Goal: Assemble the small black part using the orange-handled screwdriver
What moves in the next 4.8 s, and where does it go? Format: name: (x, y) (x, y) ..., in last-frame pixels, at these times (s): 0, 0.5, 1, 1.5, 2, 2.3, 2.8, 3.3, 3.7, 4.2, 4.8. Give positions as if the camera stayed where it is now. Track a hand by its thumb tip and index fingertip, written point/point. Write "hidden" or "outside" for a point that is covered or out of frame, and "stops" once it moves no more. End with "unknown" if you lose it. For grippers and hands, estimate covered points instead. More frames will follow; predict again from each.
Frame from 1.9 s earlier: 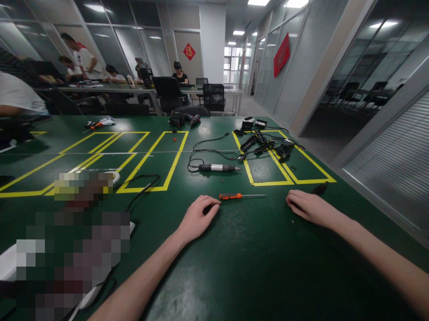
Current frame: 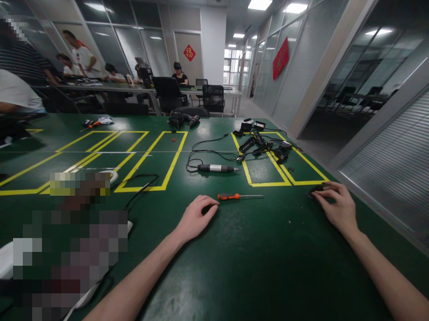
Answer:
right hand: (315, 194)/(316, 195) (317, 193)/(316, 192) (316, 193)/(316, 192) (317, 193)/(315, 191) (315, 189)/(325, 184) (316, 192)/(324, 185) (311, 192)/(321, 185) (320, 198)/(327, 194) (302, 209)/(300, 207) (307, 205)/(305, 204) (319, 194)/(316, 191)

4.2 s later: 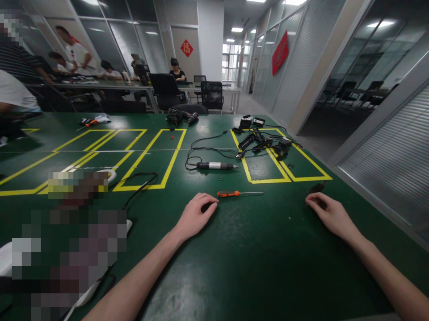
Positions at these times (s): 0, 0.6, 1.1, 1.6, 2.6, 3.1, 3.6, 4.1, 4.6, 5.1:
small black plastic part: (316, 189) (316, 189) (316, 189) (316, 189) (323, 189) (324, 192) (324, 192) (324, 191) (324, 192) (282, 232)
left hand: (217, 205)/(220, 205) (216, 205)/(220, 205) (216, 204)/(220, 205) (217, 204)/(221, 205) (216, 204)/(220, 206) (217, 205)/(220, 206) (216, 204)/(221, 206) (216, 204)/(220, 206) (216, 205)/(220, 206) (225, 217)/(227, 209)
right hand: (307, 202)/(305, 200) (319, 190)/(316, 188) (315, 190)/(314, 191) (316, 192)/(314, 191) (318, 194)/(324, 188) (320, 195)/(328, 193) (323, 195)/(329, 192) (322, 195)/(329, 192) (320, 194)/(327, 190) (279, 239)/(274, 217)

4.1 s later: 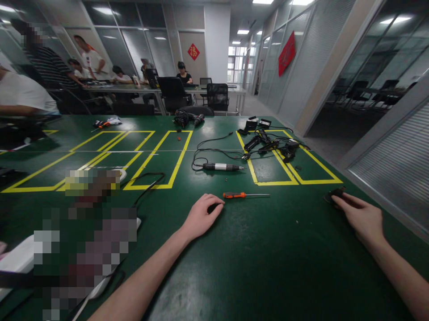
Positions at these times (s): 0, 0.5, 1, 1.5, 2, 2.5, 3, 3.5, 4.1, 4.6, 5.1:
small black plastic part: (334, 194) (335, 195) (291, 236) (235, 232) (233, 226) stops
orange-handled screwdriver: (243, 194) (243, 194) (243, 194) (243, 194) (243, 195) (271, 203) (264, 206) (249, 205) (267, 209) (263, 209) (260, 206)
left hand: (222, 205)/(226, 207) (222, 206)/(226, 206) (232, 218)/(234, 210) (245, 242)/(249, 231) (239, 235)/(243, 233) (237, 240)/(242, 230) (235, 241)/(242, 230) (232, 239)/(240, 222) (233, 238)/(236, 225) stops
right hand: (332, 198)/(340, 195) (330, 198)/(337, 193) (287, 242)/(281, 220) (253, 229)/(256, 218) (244, 199)/(243, 198) (255, 205)/(248, 211) (250, 207)/(243, 213) (238, 213)/(246, 218) (245, 219)/(254, 222) (248, 217)/(254, 216) (239, 213)/(253, 214)

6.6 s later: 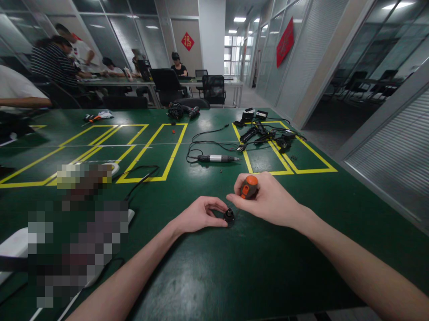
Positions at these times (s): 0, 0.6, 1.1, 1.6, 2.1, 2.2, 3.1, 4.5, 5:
orange-handled screwdriver: (246, 193) (245, 190) (236, 191) (239, 199) (246, 195) (246, 192) (252, 187) (248, 186) (247, 192)
right hand: (231, 197)/(241, 200) (231, 197)/(238, 191) (236, 203)/(224, 179) (239, 183)/(232, 193) (247, 174)/(243, 197) (251, 174)/(244, 188) (256, 168)/(249, 180) (255, 173)/(248, 186) (253, 177)/(245, 191)

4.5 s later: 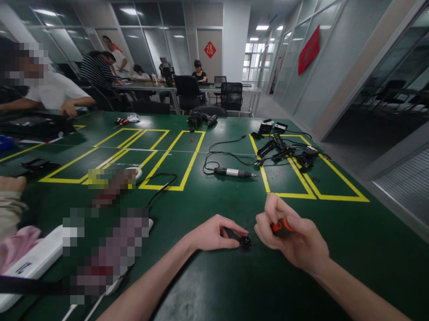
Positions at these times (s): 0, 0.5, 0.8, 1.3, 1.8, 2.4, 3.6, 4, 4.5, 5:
orange-handled screwdriver: (276, 227) (276, 234) (283, 237) (283, 239) (282, 236) (277, 237) (281, 234) (283, 234) (278, 236) (276, 237)
left hand: (242, 250)/(250, 235) (244, 252)/(248, 238) (243, 251)/(250, 234) (243, 253)/(246, 238) (242, 257)/(249, 231) (243, 251)/(249, 238) (243, 259)/(250, 231) stops
right hand: (286, 216)/(276, 226) (284, 221)/(273, 231) (283, 206)/(280, 251) (290, 213)/(281, 240) (292, 212)/(280, 235) (285, 222)/(275, 234) (283, 208)/(278, 239) (284, 211)/(284, 246) (284, 214)/(275, 244) (288, 212)/(274, 238)

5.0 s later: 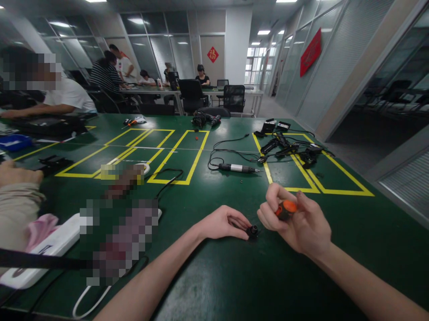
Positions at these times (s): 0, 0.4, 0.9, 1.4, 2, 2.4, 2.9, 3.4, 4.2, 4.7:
orange-handled screwdriver: (282, 213) (287, 216) (287, 213) (285, 211) (283, 212) (284, 212) (284, 211) (285, 214) (291, 211) (280, 207)
left hand: (250, 243)/(254, 229) (254, 248)/(256, 225) (251, 241)/(256, 228) (251, 243)/(256, 223) (254, 244)/(257, 228) (254, 243)/(259, 230) (254, 244)/(257, 225) (252, 236)/(256, 228) (258, 248)/(253, 234) (253, 240)/(254, 229)
right hand: (293, 190)/(280, 215) (291, 190)/(283, 224) (295, 195)/(283, 212) (295, 194)/(281, 207) (288, 198)/(282, 212) (293, 198)/(283, 210) (291, 196)/(282, 211) (292, 197)/(281, 211) (294, 192)/(289, 224) (290, 188)/(269, 203)

